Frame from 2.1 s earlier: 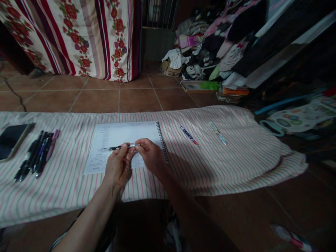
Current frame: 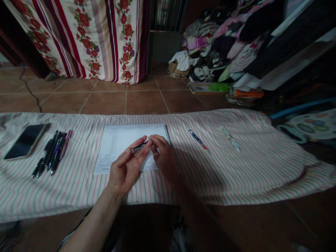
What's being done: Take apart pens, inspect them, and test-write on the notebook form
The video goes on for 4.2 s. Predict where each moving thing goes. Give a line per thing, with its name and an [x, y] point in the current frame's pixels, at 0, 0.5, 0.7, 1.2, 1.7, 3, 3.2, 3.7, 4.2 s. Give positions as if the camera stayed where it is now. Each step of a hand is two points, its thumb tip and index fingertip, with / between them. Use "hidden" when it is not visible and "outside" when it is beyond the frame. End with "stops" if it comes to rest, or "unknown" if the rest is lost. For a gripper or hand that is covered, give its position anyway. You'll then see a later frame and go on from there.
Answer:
black and white pen with clear ends: [141, 146] [142, 147] [141, 145] [142, 147] [140, 145] [160, 147] [154, 150] [150, 152] [151, 153]
left hand: [133, 148]/[141, 140] [134, 149]/[143, 140] [132, 148]/[140, 140] [135, 148]/[140, 140] [128, 148]/[136, 136] [152, 160]/[146, 146] [154, 163]/[151, 148] [154, 166]/[156, 153] [156, 169]/[157, 155]
right hand: [153, 143]/[147, 139] [152, 144]/[147, 140] [152, 144]/[146, 142] [152, 146]/[145, 140] [150, 145]/[144, 140] [152, 143]/[149, 139] [149, 148]/[146, 141] [146, 149]/[143, 141] [146, 151]/[143, 141]

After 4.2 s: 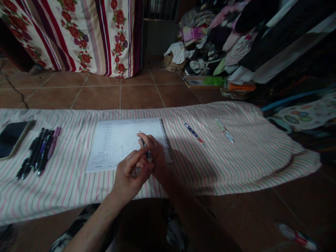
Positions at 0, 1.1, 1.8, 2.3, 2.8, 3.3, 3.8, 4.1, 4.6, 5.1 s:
black and white pen with clear ends: [145, 148] [146, 150] [167, 133] [152, 141] [146, 140] [147, 141] [147, 140] [149, 140] [149, 139] [145, 140]
left hand: [151, 164]/[152, 150] [152, 168]/[152, 151] [143, 162]/[149, 158] [145, 167]/[148, 163] [142, 167]/[146, 166] [141, 167]/[146, 167] [141, 167]/[147, 165] [142, 168]/[147, 165] [141, 168]/[148, 163] [140, 168]/[146, 165]
right hand: [140, 145]/[137, 136] [138, 144]/[135, 138] [155, 129]/[153, 132] [138, 141]/[138, 140] [135, 141]/[133, 143] [136, 139]/[135, 139] [138, 139]/[136, 141] [139, 138]/[137, 137] [141, 136]/[139, 136] [133, 145]/[131, 147]

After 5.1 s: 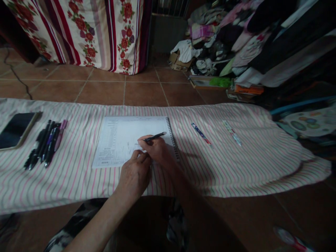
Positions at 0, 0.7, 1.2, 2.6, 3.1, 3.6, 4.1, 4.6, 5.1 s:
black and white pen with clear ends: [152, 138] [147, 134] [155, 131] [153, 137] [150, 140] [177, 142] [242, 121] [241, 131] [232, 130]
left hand: [147, 165]/[153, 163] [147, 166]/[153, 165] [149, 165]/[153, 163] [140, 162]/[143, 155] [139, 162]/[142, 156] [145, 159]/[144, 154] stops
right hand: [140, 142]/[138, 144] [138, 137]/[137, 141] [144, 132]/[143, 135] [142, 140]/[140, 142] [141, 141]/[139, 143] [162, 145]/[159, 144] [236, 131]/[236, 128] [241, 135]/[240, 138] [232, 135]/[231, 135]

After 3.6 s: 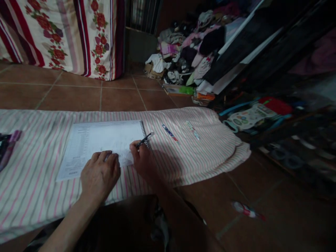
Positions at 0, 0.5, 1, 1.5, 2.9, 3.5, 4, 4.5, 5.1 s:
black and white pen with clear ends: [144, 140] [194, 120] [198, 128] [192, 128] [185, 126] [187, 130] stops
left hand: [118, 161]/[117, 157] [117, 161]/[117, 156] [117, 161]/[117, 156] [118, 161]/[117, 155] [116, 161]/[118, 156] [54, 147]/[55, 143] [24, 160]/[25, 158] [10, 166]/[9, 164] [4, 167]/[12, 160]
right hand: [133, 146]/[132, 145] [191, 128]/[192, 126] [198, 131]/[198, 134] [192, 132]/[192, 132] [186, 131]/[185, 126] [142, 134]/[136, 129] [108, 160]/[97, 156] [105, 167]/[90, 164] [107, 163]/[92, 159]

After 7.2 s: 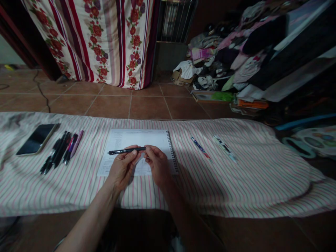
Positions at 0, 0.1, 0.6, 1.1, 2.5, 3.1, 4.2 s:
black pen with silver tip: [129, 150] [129, 151] [143, 146] [146, 147] [145, 151] stops
left hand: [137, 153]/[136, 147] [137, 153]/[136, 147] [122, 149]/[135, 144] [129, 154]/[137, 144] [139, 160]/[139, 151] [137, 158]/[139, 155] [138, 156]/[138, 152]
right hand: [147, 147]/[145, 147] [147, 147]/[145, 148] [160, 142]/[159, 141] [160, 141]/[161, 141] [148, 146]/[146, 146] stops

